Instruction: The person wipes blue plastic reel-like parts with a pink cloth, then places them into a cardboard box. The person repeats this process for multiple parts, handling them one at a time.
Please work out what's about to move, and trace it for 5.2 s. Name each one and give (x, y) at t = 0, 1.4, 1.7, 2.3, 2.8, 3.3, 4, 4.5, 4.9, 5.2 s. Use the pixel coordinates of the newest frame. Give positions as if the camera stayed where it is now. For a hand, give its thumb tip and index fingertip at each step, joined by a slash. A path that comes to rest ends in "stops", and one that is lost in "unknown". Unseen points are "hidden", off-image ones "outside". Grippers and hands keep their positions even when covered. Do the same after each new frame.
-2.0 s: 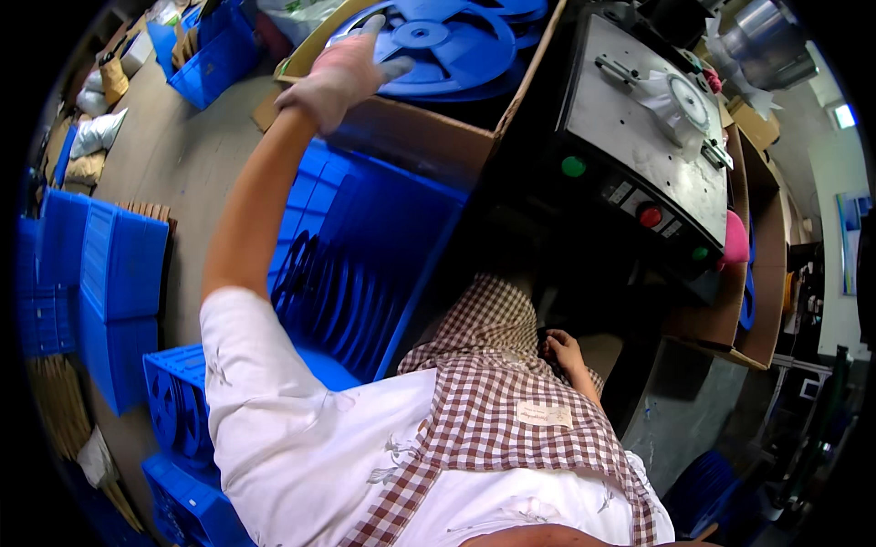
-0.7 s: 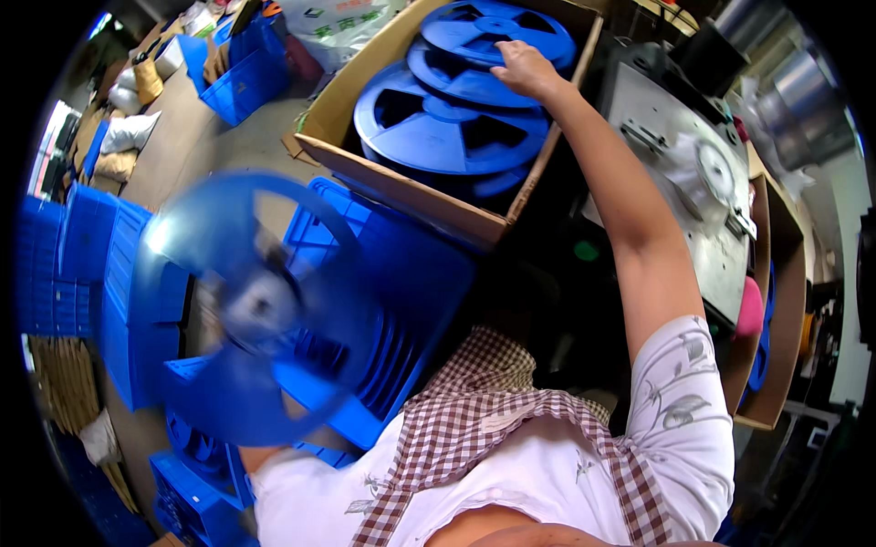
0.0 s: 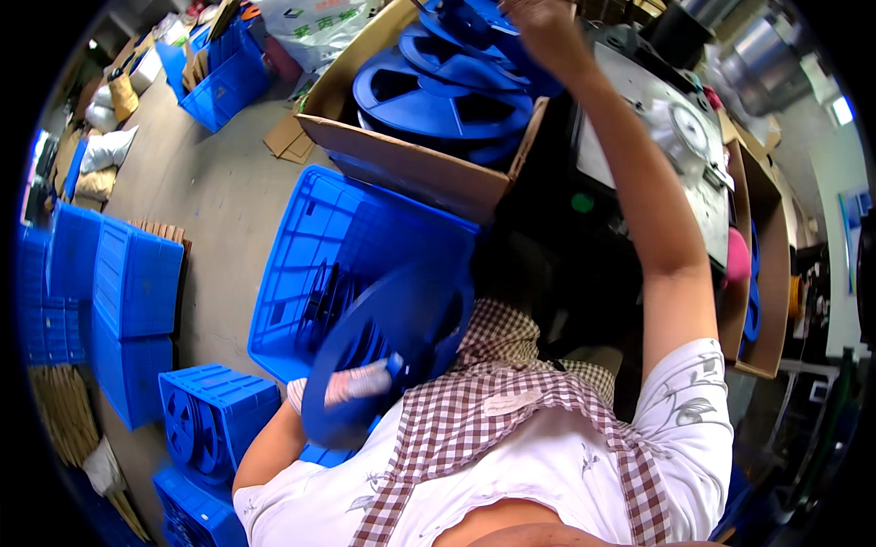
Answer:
blue plastic reel half: (390, 356) (691, 383) (625, 308) (649, 335) (633, 312) (647, 279) (654, 164) (683, 191) stops
blue plastic reel half: (482, 27) (656, 298) (704, 377) (661, 330) (668, 316) (664, 257) (661, 138) (688, 160) stops
left hand: (341, 331)/(389, 317) (642, 332)/(655, 259) (603, 277)/(613, 240) (643, 292)/(648, 253) (631, 299)/(636, 259) (606, 256)/(619, 229) (594, 97)/(608, 86) (540, 184)/(520, 132) (533, 212)/(509, 158) (563, 182)/(568, 136)
right hand: outside (665, 361)/(626, 317) (678, 363)/(666, 290) (659, 306)/(678, 251) (652, 304)/(670, 247) (664, 292)/(689, 226) (668, 127)/(682, 104) (729, 251)/(755, 233) (675, 290)/(700, 274) (643, 327)/(650, 314)

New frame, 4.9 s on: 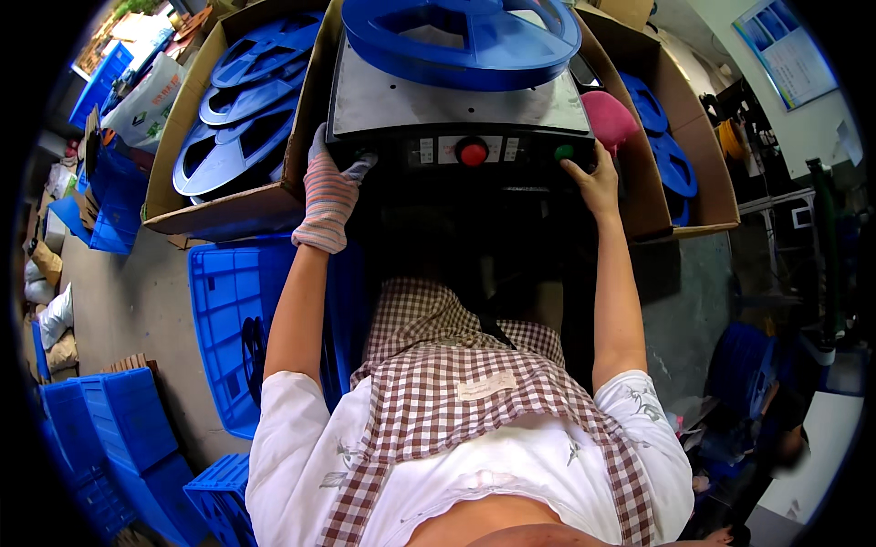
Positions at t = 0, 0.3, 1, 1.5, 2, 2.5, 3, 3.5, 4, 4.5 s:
blue plastic reel half: (460, 49) (460, 49) (456, 42) (468, 36) (161, 395) (234, 329) (220, 349) (220, 349) hidden hidden
blue plastic reel half: (463, 19) (463, 19) (458, 18) (471, 15) (148, 385) (224, 328) (211, 348) (211, 348) hidden hidden
blue plastic reel half: (267, 49) (267, 49) (267, 49) (267, 49) hidden hidden hidden hidden hidden outside
left hand: (371, 158)/(327, 122) (360, 116)/(337, 75) (405, 57)/(428, 24) (428, 26)/(432, 19) (138, 352)/(128, 331) (219, 348)/(213, 336) (303, 347)/(277, 334) (263, 393)/(249, 383) (187, 304)/(176, 283) (216, 21)/(184, 2)
right hand: (565, 161)/(586, 134) (545, 212)/(549, 196) (471, 295)/(468, 289) (479, 291)/(474, 285) (481, 279)/(476, 273) (485, 266)/(481, 261) (494, 280)/(490, 275) (507, 281)/(502, 278) (489, 280)/(485, 275) (489, 306)/(484, 300)

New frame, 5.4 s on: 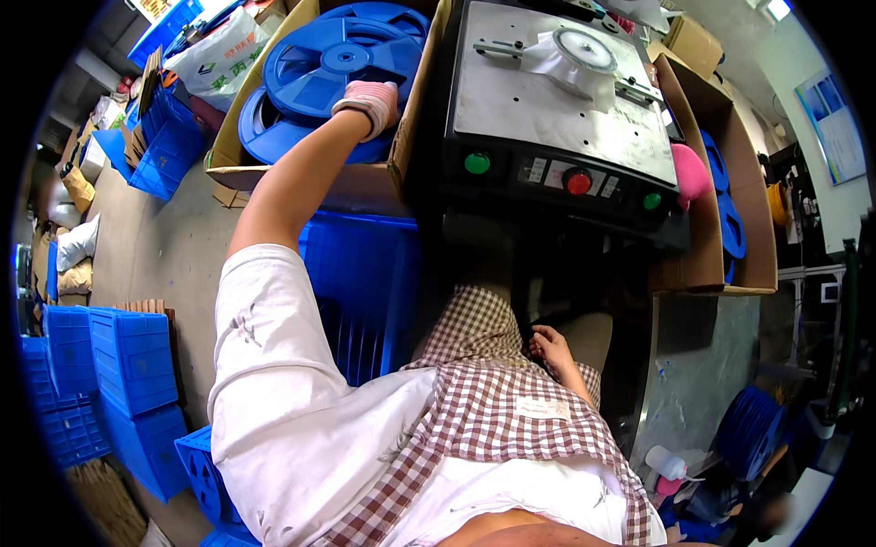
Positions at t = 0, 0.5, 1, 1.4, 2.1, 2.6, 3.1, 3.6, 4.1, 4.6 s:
blue plastic reel half: (345, 59) (368, 66) (481, 169) (478, 166) (493, 204) (598, 208) (580, 206) (487, 177) (608, 214) (481, 180)
blue plastic reel half: (342, 75) (373, 87) (502, 194) (575, 257) (583, 234) (522, 155) (608, 199) (588, 200) (669, 206) (564, 202)
left hand: (386, 107)/(381, 98) (344, 137)/(336, 118) (476, 258)/(435, 190) (462, 213)/(421, 144) (481, 246)/(486, 203) (558, 253)/(552, 163) (534, 248)/(577, 190) (529, 223)/(516, 177) (566, 234)/(566, 182) (528, 217)/(519, 168)
right hand: (535, 333)/(531, 327) (568, 214)/(537, 190) (583, 236)/(581, 204) (629, 264)/(633, 224) (615, 175)/(623, 147) (603, 233)/(567, 191) (642, 223)/(598, 182) (581, 216)/(589, 163) (619, 206)/(596, 164) (586, 211)/(596, 158)

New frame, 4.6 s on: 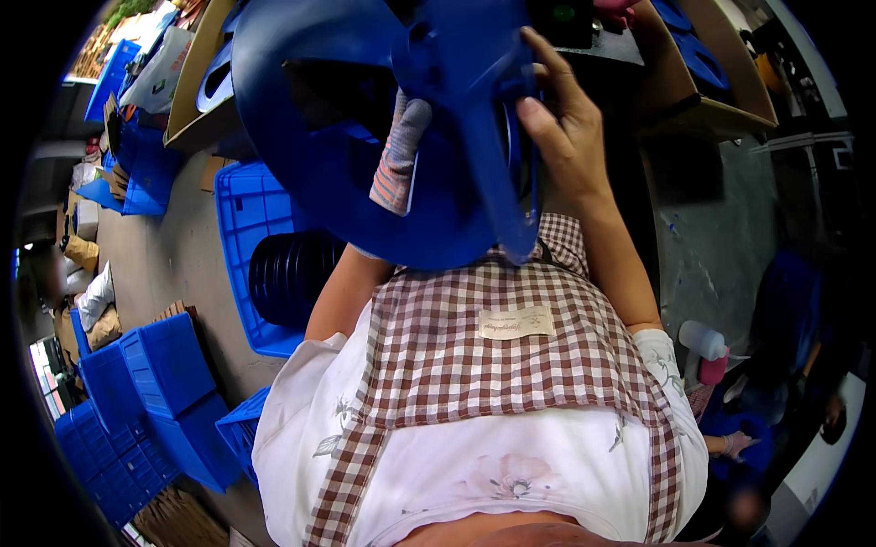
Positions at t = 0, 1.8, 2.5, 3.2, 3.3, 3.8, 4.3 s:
blue plastic reel half: (383, 103) outside outside outside outside outside outside
blue plastic reel half: (486, 103) outside outside outside outside outside outside
left hand: (443, 131)/(431, 76) outside outside (381, 82)/(334, 50) (373, 79)/(328, 51) (389, 215)/(386, 193) (394, 246)/(390, 226)
right hand: (515, 107)/(523, 40) outside outside (622, 84)/(643, 61) (626, 85)/(648, 63) outside outside

